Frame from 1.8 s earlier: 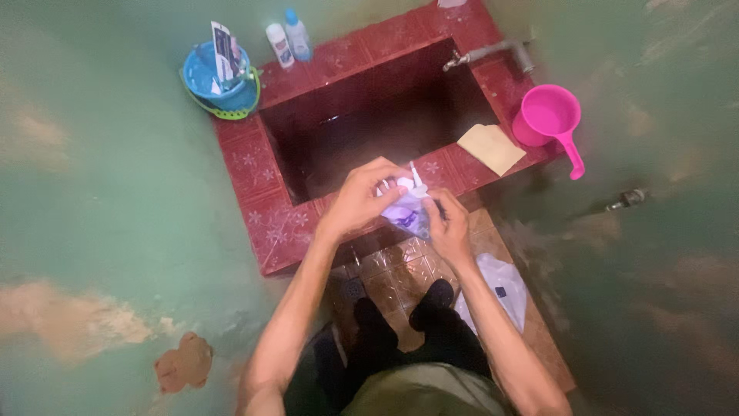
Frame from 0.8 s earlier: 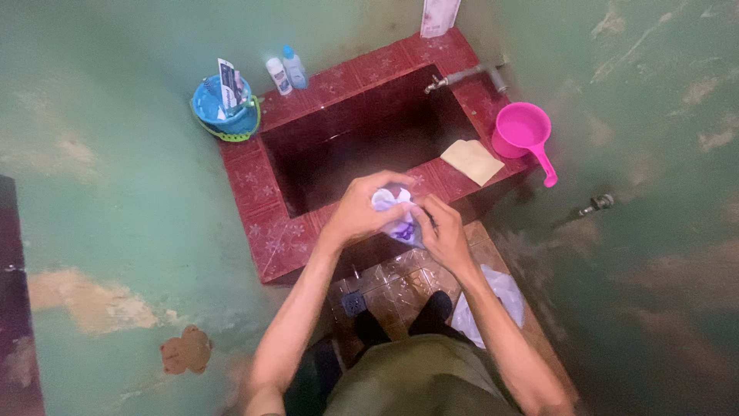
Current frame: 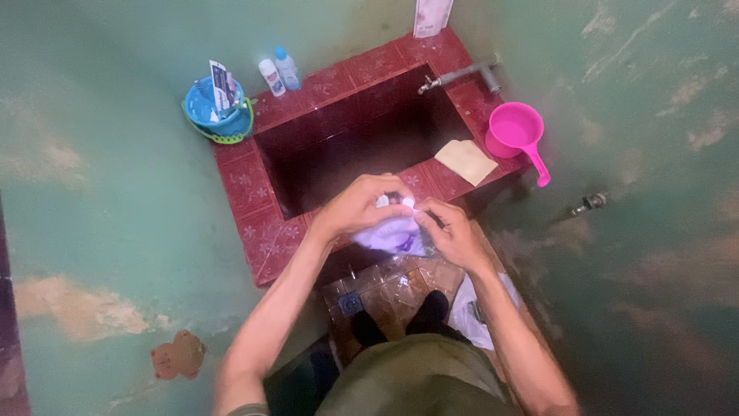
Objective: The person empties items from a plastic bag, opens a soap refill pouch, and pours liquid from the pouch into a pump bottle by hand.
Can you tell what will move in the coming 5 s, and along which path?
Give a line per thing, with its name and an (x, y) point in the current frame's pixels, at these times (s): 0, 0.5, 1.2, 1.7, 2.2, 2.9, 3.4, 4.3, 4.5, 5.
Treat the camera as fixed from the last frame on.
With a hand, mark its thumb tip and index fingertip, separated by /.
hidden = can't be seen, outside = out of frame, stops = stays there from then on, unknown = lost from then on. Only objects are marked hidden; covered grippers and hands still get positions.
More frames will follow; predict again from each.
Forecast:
purple Lux soap refill pouch: (394, 232) (398, 252) (395, 238) (408, 219) (406, 224) (405, 226) (404, 223) (413, 221) (411, 215) (418, 192)
left hand: (408, 215)/(410, 201) (406, 221)/(411, 215) (395, 203)/(404, 190) (407, 208)/(399, 203) (410, 216)/(401, 220) (409, 217)/(398, 220) (410, 215)/(401, 216) (391, 211)/(392, 204) (399, 216)/(392, 196) (420, 218)/(407, 197)
right hand: (416, 217)/(413, 214) (417, 225)/(413, 228) (426, 210)/(419, 213) (429, 210)/(427, 211) (431, 214)/(430, 198) (422, 216)/(430, 209) (424, 224)/(423, 204) (443, 206)/(443, 202) stops

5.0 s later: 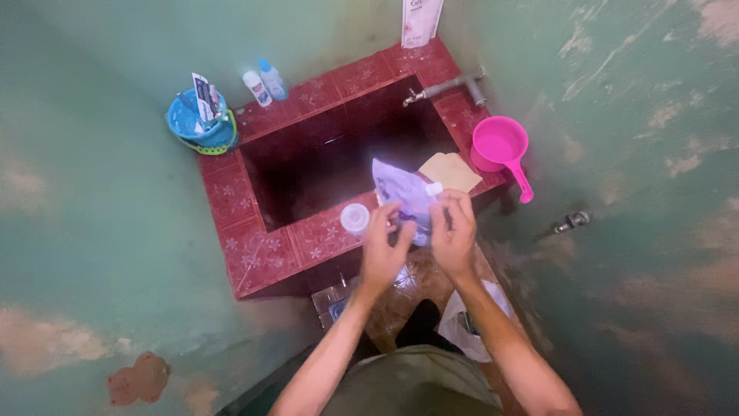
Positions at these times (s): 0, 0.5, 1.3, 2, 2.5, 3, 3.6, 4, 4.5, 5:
purple Lux soap refill pouch: (406, 199) (417, 203) (407, 208) (420, 189) (452, 147) (471, 83) (467, 65) (473, 36) (487, 26) (475, 41)
left hand: (411, 224)/(397, 204) (399, 214)/(411, 211) (394, 182)/(401, 181) (415, 154)/(419, 144) (446, 99)/(449, 100) (481, 10)/(477, 11) (465, 11)/(461, 14) outside outside (461, 41)/(450, 25)
right hand: (434, 208)/(434, 205) (407, 242)/(407, 227) (428, 263)/(441, 204) (476, 174)/(475, 176) (511, 106)/(507, 108) (535, 18)/(529, 23) (505, 6)/(508, 2) (490, 4)/outside (496, 15)/outside (478, 43)/(485, 12)

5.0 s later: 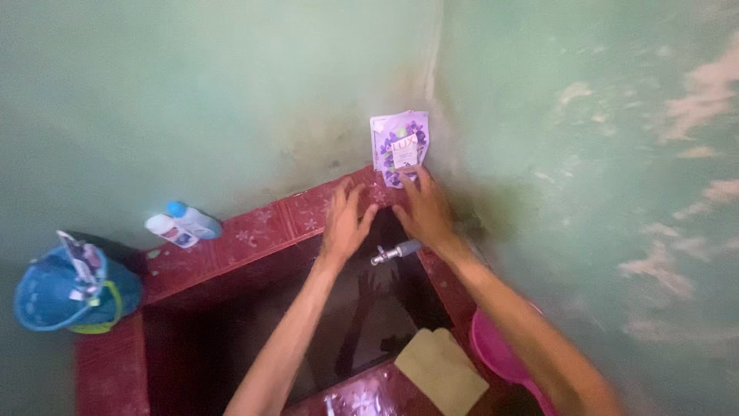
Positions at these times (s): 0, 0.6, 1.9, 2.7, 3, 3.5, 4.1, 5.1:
purple Lux soap refill pouch: (402, 148) (280, 165) stops
white round dispenser bottle: (297, 386) (297, 386) (232, 345) (262, 333) (268, 336) (268, 345) (263, 346) (261, 360)
black pump head with white tube: (335, 379) (335, 379) (270, 335) (293, 326) (271, 344) (264, 339) (259, 347) (257, 354)
left hand: (375, 206)/(361, 183) (357, 284)/(336, 238) (222, 392)/(190, 350) (245, 371)/(224, 330) (247, 381)/(225, 331) (246, 383)/(235, 340) (246, 387)/(225, 331) (231, 407)/(226, 350)
right hand: (396, 208)/(403, 174) (389, 293)/(403, 245) (261, 356)/(259, 330) (262, 352)/(271, 333) (235, 380)/(234, 358) (236, 362)/(238, 351) (226, 377)/(221, 345) (208, 396)/(217, 363)

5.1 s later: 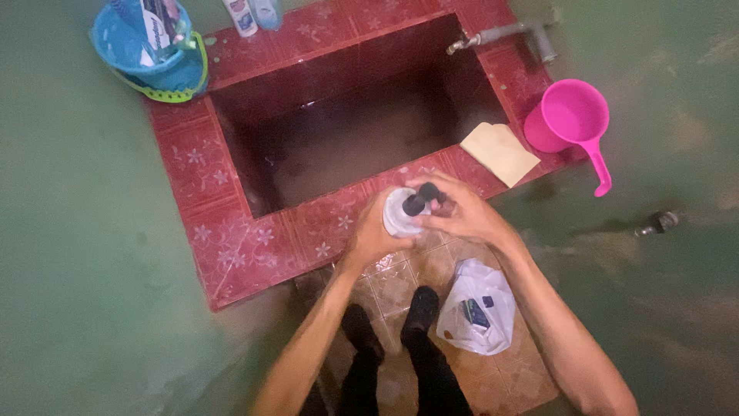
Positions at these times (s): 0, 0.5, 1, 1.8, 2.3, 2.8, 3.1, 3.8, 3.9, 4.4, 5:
white round dispenser bottle: (402, 213) (406, 217) (404, 214) (408, 216) (411, 217) (435, 210) (460, 190) (474, 178) (473, 175) (456, 167) (457, 175)
black pump head with white tube: (418, 200) (425, 201) (419, 200) (427, 203) (428, 205) (447, 199) (463, 174) (473, 165) (473, 162) (453, 154) (463, 163)
pink plastic water dipper: (570, 114) (570, 114) (570, 114) (570, 114) (570, 114) (570, 114) (547, 134) (525, 142) (527, 141) (508, 147) (454, 180)
left hand: (414, 240)/(401, 189) (417, 242)/(407, 190) (419, 241)/(404, 189) (418, 244)/(410, 190) (422, 243)/(413, 192) (448, 236)/(437, 190) (482, 215)/(457, 170) (497, 196)/(467, 158) (496, 195)/(463, 157) (481, 186)/(445, 144) (473, 195)/(450, 151)
right hand: (412, 222)/(412, 194) (412, 223)/(419, 199) (405, 221)/(415, 202) (407, 223)/(419, 206) (414, 222)/(418, 207) (446, 216)/(450, 191) (541, 165)/(541, 160) (534, 164)/(530, 168) (533, 164)/(534, 168) (524, 170)/(529, 177) (472, 198)/(476, 197)

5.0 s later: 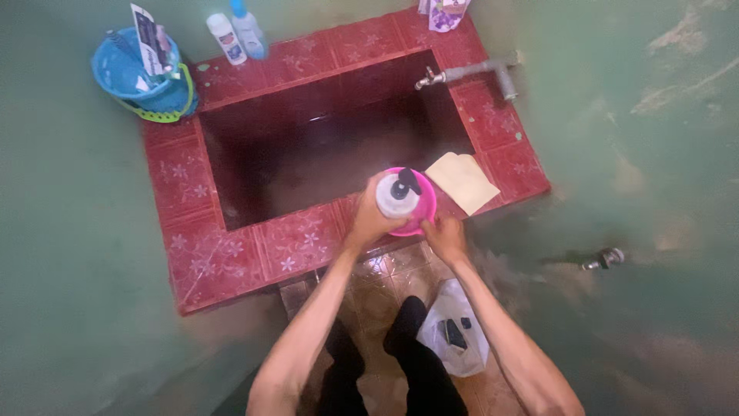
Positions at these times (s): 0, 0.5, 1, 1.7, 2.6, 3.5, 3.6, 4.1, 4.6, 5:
white round dispenser bottle: (397, 196) (405, 197) (408, 205) (410, 201) (410, 207) (407, 212) (405, 209) stops
black pump head with white tube: (403, 185) (414, 182) (410, 195) (410, 188) (410, 193) (406, 203) (405, 199) (404, 198) (405, 198) (403, 192)
left hand: (411, 217)/(392, 172) (418, 215)/(406, 178) (413, 204)/(406, 183) (412, 204)/(408, 183) (418, 204)/(403, 174) (418, 212)/(419, 198) (416, 208)/(414, 199) (411, 204)/(411, 188) (410, 210)/(409, 191) (390, 213)/(396, 190)
right hand: (424, 221)/(430, 220) (420, 218)/(433, 205) (411, 218)/(415, 194) (406, 212)/(414, 190) (416, 206)/(419, 192) (419, 205)/(418, 204) (421, 206)/(416, 199) (417, 208)/(416, 195) (418, 202)/(416, 207) (414, 201)/(416, 208)

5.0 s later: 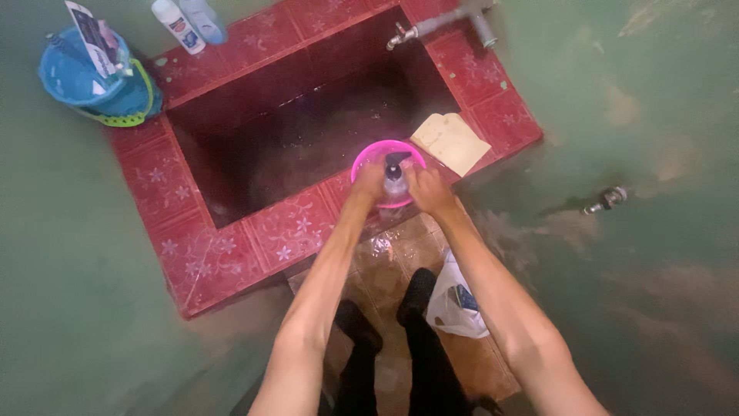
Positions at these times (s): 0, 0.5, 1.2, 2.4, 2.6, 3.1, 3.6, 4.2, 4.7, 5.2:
white round dispenser bottle: (395, 183) (394, 176) (390, 175) (400, 168) (400, 168) (390, 164) (393, 170) (385, 162) stops
black pump head with white tube: (395, 165) (392, 161) (389, 162) (415, 151) (417, 149) (401, 158) (398, 168) (375, 153) (375, 144) (374, 157)
left hand: (386, 189)/(388, 165) (395, 195)/(387, 148) (398, 177)/(397, 162) (407, 188)/(400, 151) (403, 193)/(401, 172) (372, 155)/(380, 155) (405, 190)/(399, 155) (388, 173)/(379, 155) (373, 164)/(373, 141) (382, 178)/(380, 161)
right hand: (407, 173)/(412, 179) (402, 163)/(406, 165) (403, 170)/(400, 173) (401, 148)/(407, 137) (404, 140)/(406, 135) (385, 169)/(405, 135) (397, 191)/(401, 150) (396, 179)/(404, 158) (388, 178)/(400, 150) (388, 181)/(398, 150)

